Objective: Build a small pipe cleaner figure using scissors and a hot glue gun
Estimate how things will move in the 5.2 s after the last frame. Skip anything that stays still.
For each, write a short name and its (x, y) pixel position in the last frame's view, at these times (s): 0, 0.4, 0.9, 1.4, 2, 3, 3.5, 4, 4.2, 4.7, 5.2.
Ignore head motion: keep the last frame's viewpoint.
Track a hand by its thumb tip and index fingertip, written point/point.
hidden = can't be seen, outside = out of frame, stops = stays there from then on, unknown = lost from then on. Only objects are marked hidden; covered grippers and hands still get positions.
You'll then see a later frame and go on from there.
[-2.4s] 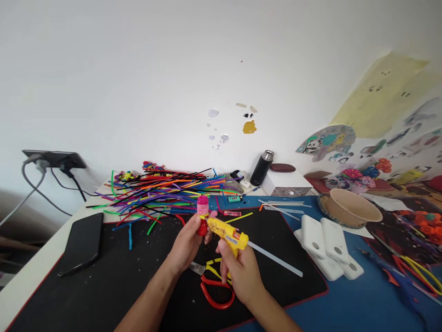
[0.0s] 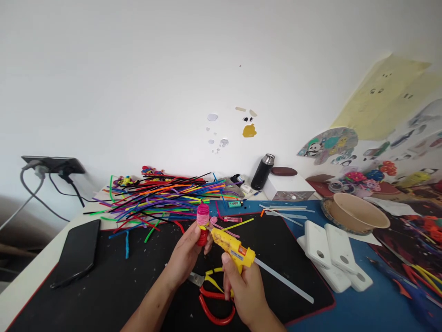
pink and red pipe cleaner figure: (203, 224) (205, 224) (206, 224) (209, 225) (206, 222) (208, 224) (210, 226) (212, 226) (213, 226) (213, 228) (216, 231)
yellow hot glue gun: (233, 248) (235, 247) (236, 247) (245, 235) hidden (256, 244) stops
left hand: (201, 226)/(212, 229) (203, 226)/(214, 224) (205, 225)/(215, 223) (207, 225)/(216, 229) (204, 223)/(211, 230) (207, 224)/(213, 230) (210, 227)/(212, 239) (213, 230)/(215, 240) (212, 230)/(214, 243) (212, 230)/(215, 243) (212, 232)/(213, 250)
right hand: (223, 252)/(220, 274) (225, 251)/(224, 276) (226, 250)/(223, 268) (232, 238)/(228, 247) unknown

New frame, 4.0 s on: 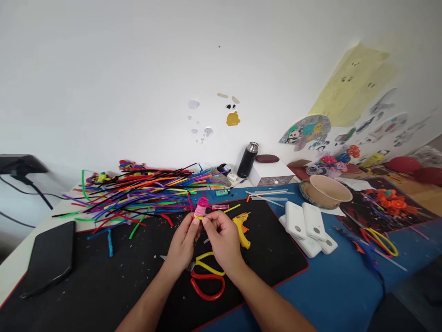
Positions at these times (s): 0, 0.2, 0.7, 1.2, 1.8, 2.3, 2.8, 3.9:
pink and red pipe cleaner figure: (199, 215) (199, 215) (200, 217) (203, 219) (205, 221) (203, 222) (203, 223) (194, 218)
left hand: (200, 218)/(203, 227) (199, 218)/(202, 230) (199, 219)/(203, 230) (199, 220)/(202, 237) (203, 221)/(208, 237) (206, 226)/(206, 236) (207, 227)/(207, 236) (198, 218)/(196, 232)

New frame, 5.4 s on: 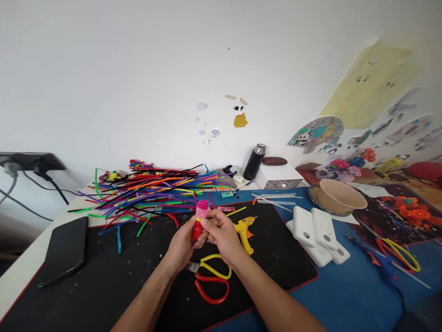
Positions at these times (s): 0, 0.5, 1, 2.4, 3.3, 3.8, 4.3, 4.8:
left hand: (199, 214)/(200, 233) (198, 214)/(200, 235) (197, 213)/(198, 236) (194, 211)/(199, 233) (197, 224)/(204, 231) (198, 215)/(201, 234) (198, 215)/(200, 237) (203, 219)/(204, 229)

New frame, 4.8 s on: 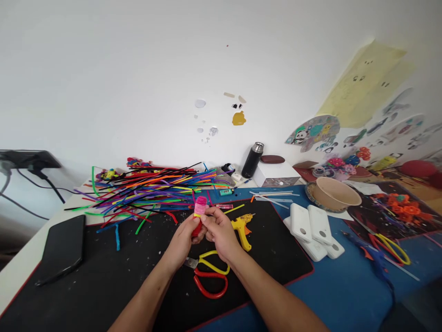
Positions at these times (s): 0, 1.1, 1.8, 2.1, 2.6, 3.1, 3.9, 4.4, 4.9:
left hand: (201, 216)/(203, 226) (207, 221)/(206, 229) (210, 222)/(209, 222) (209, 221)/(204, 213) (199, 212)/(199, 218) (200, 210)/(198, 224) (200, 211)/(203, 232) (206, 218)/(209, 226) (204, 215)/(208, 221)
right hand: (202, 215)/(205, 217) (205, 215)/(206, 217) (206, 216)/(208, 218) (205, 215)/(207, 219) (213, 216)/(211, 221) (223, 207)/(217, 211) (217, 201)/(213, 207) (217, 200)/(217, 209) (216, 211)/(216, 217)

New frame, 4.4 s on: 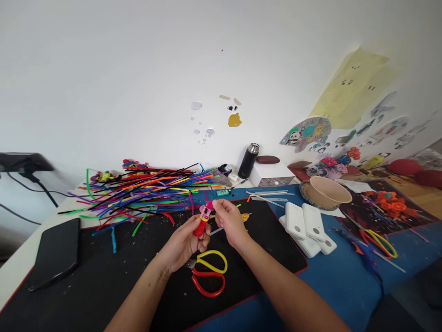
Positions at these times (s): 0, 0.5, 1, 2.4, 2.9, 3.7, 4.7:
left hand: (203, 218)/(206, 226) (201, 215)/(205, 221) (204, 216)/(206, 227) (213, 229)/(208, 230) (213, 229)/(206, 236) stops
right hand: (214, 200)/(214, 209) (213, 211)/(213, 217) (209, 217)/(209, 223) (218, 205)/(215, 211) (217, 207)/(217, 214) stops

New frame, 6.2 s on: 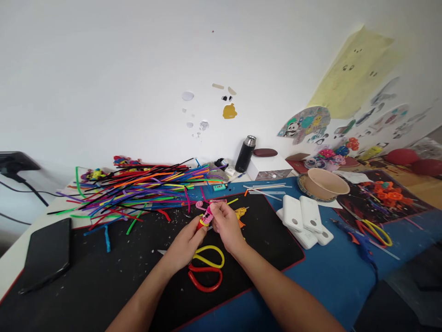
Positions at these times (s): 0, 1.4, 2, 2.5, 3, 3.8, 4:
pink and red pipe cleaner figure: (207, 218) (202, 214) (200, 212) (194, 212) (198, 210) (192, 208) (196, 210)
left hand: (208, 225)/(206, 232) (208, 221)/(206, 220) (206, 220)/(202, 219) (201, 217)/(198, 216) (201, 218)/(201, 217) (196, 217)/(196, 215) (200, 219)/(199, 218)
right hand: (212, 203)/(214, 213) (218, 206)/(213, 212) (204, 220)/(204, 223) (198, 226)/(199, 225) (199, 225)/(202, 227) (206, 222)/(203, 225) (203, 222)/(201, 223)

